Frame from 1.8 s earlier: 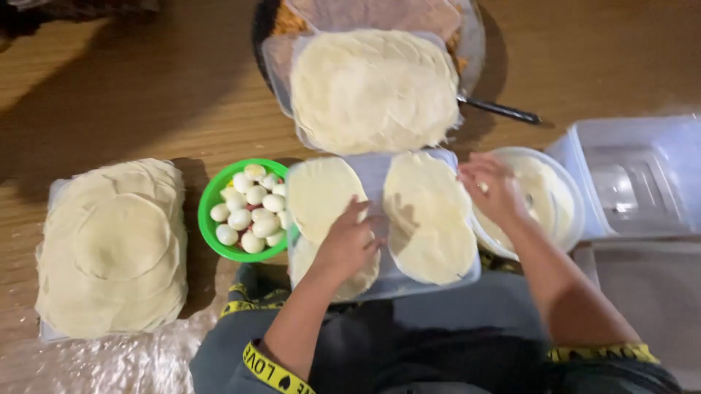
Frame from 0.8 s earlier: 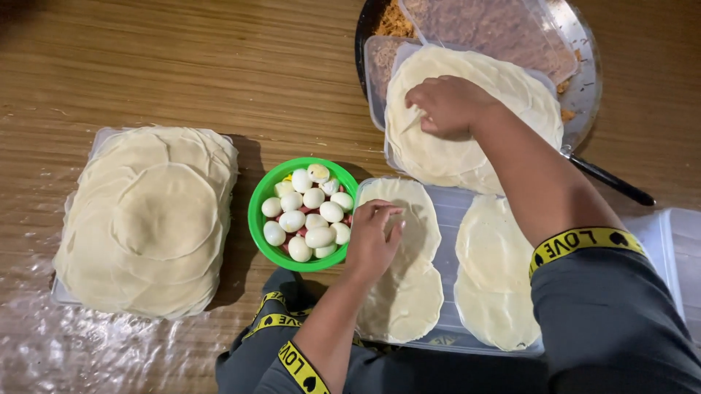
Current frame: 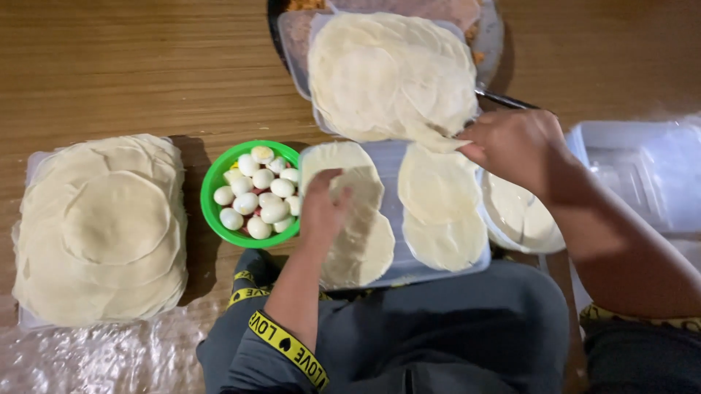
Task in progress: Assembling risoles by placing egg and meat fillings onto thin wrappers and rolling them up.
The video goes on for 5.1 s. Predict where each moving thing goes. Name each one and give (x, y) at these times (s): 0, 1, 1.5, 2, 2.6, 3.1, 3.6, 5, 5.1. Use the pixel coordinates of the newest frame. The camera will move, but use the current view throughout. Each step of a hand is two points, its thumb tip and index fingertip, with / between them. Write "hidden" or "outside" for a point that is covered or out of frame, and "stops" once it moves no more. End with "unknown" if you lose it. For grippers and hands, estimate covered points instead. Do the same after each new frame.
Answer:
thin round wrapper: (436, 139) (415, 200) (403, 233) stops
thin round wrapper: hidden hidden hidden (363, 56) (350, 49) (347, 76) (367, 167) (398, 173) (397, 174)
left hand: (351, 192)/(339, 172) (411, 208)/(408, 208) (389, 272)/(383, 257) (330, 178)/(330, 166) (316, 162)/(314, 148) (317, 169)/(317, 155) (370, 174)/(339, 129) (379, 211)/(379, 208) (378, 216)/(380, 208)
right hand: (466, 152)/(467, 142) (459, 220)/(457, 214) (418, 298)/(415, 271) (393, 115)/(390, 102) (334, 35)/(341, 35) (360, 72)/(352, 70) (388, 162)/(384, 159) (426, 218)/(423, 210) (425, 225)/(421, 211)

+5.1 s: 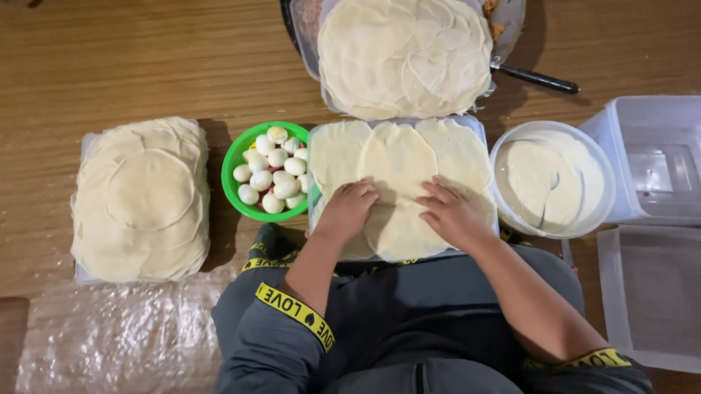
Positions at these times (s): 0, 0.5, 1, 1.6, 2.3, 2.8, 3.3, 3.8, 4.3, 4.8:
peeled boiled egg: (287, 189) (287, 189) (287, 189) (287, 189) (287, 189) (287, 189) (288, 182) (289, 155) (303, 161) (349, 181)
small pink-handled knife: hidden hidden hidden hidden hidden hidden (608, 254) (532, 241) (453, 228) (371, 214)
left hand: (373, 205)/(377, 197) (376, 209)/(372, 204) (370, 189)/(370, 187) (368, 185)/(367, 181) (370, 198)/(367, 197) (287, 192)/(286, 178) (297, 189)/(281, 175) (276, 155)/(281, 138) (294, 169)/(299, 145) (349, 189)/(344, 168)
right hand: (424, 216)/(419, 201) (416, 141)/(418, 133) (404, 140)/(409, 130) (399, 203)/(400, 181) (408, 205)/(405, 204) (427, 247)/(429, 247) (501, 256)/(500, 251) (576, 285)/(581, 288) (640, 256)/(630, 259) (377, 212)/(364, 182)

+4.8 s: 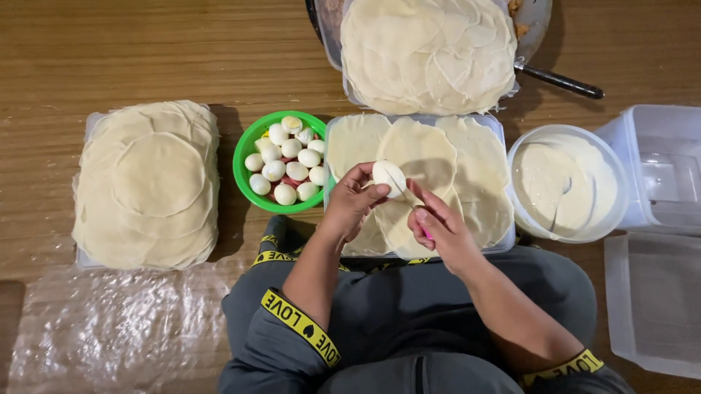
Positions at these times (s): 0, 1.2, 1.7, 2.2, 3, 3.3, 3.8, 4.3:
peeled boiled egg: (389, 178) (394, 180) (396, 181) (397, 182) (420, 179) (412, 181) (396, 207) (407, 199)
small pink-handled knife: (417, 213) (406, 200) (407, 199) (407, 201) (419, 193) (412, 195) hidden hidden
boiled egg half: hidden hidden hidden hidden (334, 156) (262, 143) (280, 150) (280, 150)
left hand: (389, 187)/(383, 165) (402, 196)/(392, 169) (401, 196)/(392, 173) (403, 198)/(393, 173) (338, 160)/(335, 149) (278, 154)/(270, 143) (392, 207)/(388, 181) (395, 197)/(390, 190)
right hand: (420, 211)/(410, 180) (415, 205)/(408, 180) (413, 204)/(408, 179) (412, 202)/(409, 180) (423, 188)/(422, 180) (418, 192)/(415, 188) (404, 221)/(405, 215) (462, 227)/(451, 207)

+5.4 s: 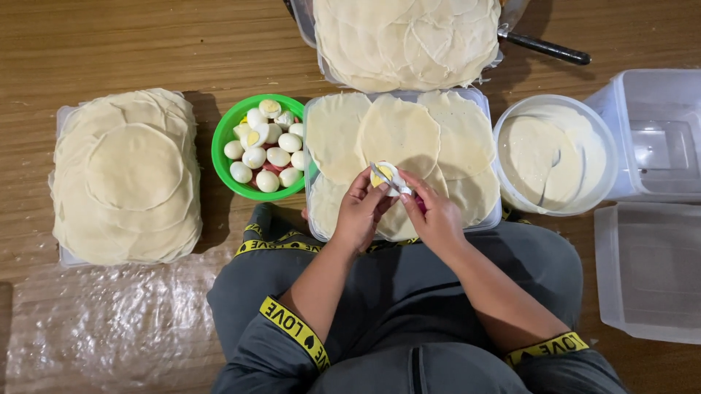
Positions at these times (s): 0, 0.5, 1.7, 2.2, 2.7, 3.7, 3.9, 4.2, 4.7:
peeled boiled egg: (383, 176) (383, 181) (397, 179) (400, 179) (323, 184) (317, 181) (326, 190) (326, 186) (325, 177)
small pink-handled knife: (399, 189) (417, 183) (430, 198) (421, 195) (389, 201) (366, 216) (366, 218) (364, 220) (384, 204)
boiled egg wedge: hidden hidden hidden hidden (369, 193) (346, 207) stops
boiled egg wedge: hidden (404, 172) hidden hidden hidden (408, 202) stops
left hand: (385, 187)/(380, 166) (381, 187)/(382, 162) (392, 184)/(392, 163) (397, 189)/(398, 167) (340, 184)/(330, 175) (329, 183)/(325, 173) (345, 210)/(331, 189) (343, 208)/(327, 185) (328, 178)/(328, 163)
right hand: (402, 197)/(399, 173) (424, 191)/(420, 172) (437, 207)/(427, 182) (424, 202)/(418, 178) (388, 210)/(389, 191) (374, 224)/(373, 214) (371, 225)/(371, 216) (369, 227)/(371, 217) (385, 208)/(379, 190)

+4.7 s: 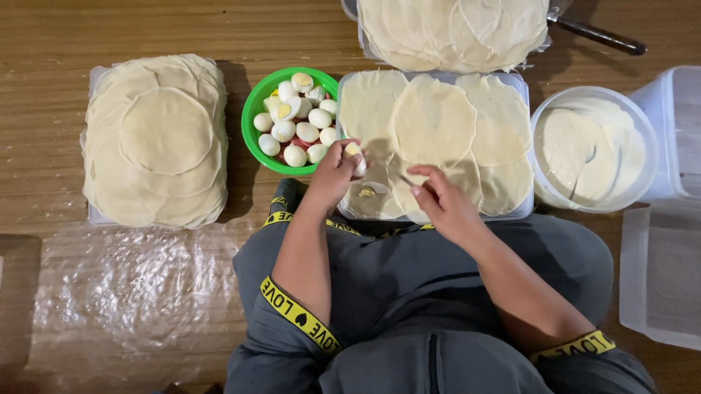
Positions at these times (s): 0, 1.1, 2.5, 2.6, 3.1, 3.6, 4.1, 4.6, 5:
peeled boiled egg: (355, 156) (375, 141) (372, 108) (383, 107) (398, 110) (399, 128) (414, 131) (431, 134) (444, 137)
small pink-handled knife: (416, 187) (403, 161) (413, 137) (408, 133) (415, 132) (444, 128) (458, 145) (469, 160) (468, 163)
boiled egg wedge: hidden hidden hidden hidden hidden (426, 111) (440, 136) stops
left hand: (359, 157)/(358, 142) (378, 153)/(378, 125) (364, 110)/(368, 86) (376, 112)/(380, 85) (393, 115)/(398, 90) (381, 115)/(402, 105) (433, 145)/(422, 134) (438, 141)/(425, 130) (440, 143)/(445, 116)
right hand: (417, 192)/(412, 172) (401, 165)/(397, 142) (417, 139)/(405, 116) (416, 138)/(403, 112) (419, 138)/(412, 114) (439, 131)/(445, 106) (460, 153)/(460, 146) (478, 167)/(472, 160) (472, 166)/(460, 147)

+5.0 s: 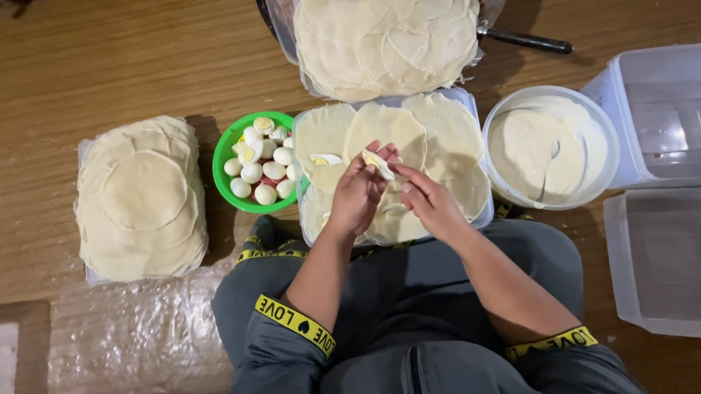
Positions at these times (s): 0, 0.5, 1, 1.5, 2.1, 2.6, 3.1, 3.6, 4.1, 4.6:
peeled boiled egg: (377, 163) (374, 164) (389, 170) (403, 155) (417, 138) hidden hidden hidden hidden hidden
small pink-handled knife: (403, 184) (393, 181) (417, 167) (456, 164) (474, 171) (505, 155) (392, 132) (261, 126) (243, 136) (252, 130)
boiled egg wedge: hidden hidden (398, 158) (434, 158) (433, 144) stops
left hand: (372, 170)/(375, 144) (373, 170)/(377, 146) (371, 167)/(386, 147) (426, 166)/(425, 154) (422, 147)/(416, 138) (459, 202)/(461, 194) (229, 182)/(216, 187) (241, 182)/(239, 191) (241, 185)/(239, 192) (220, 167)/(207, 166)
right hand: (407, 186)/(393, 170) (398, 190)/(387, 167) (418, 173)/(414, 149) (462, 169)/(466, 159) (484, 179)/(479, 161) (510, 164)/(508, 144) (383, 143)/(372, 111) (256, 129)/(242, 119) (237, 150)/(232, 139) (258, 180)/(256, 180)

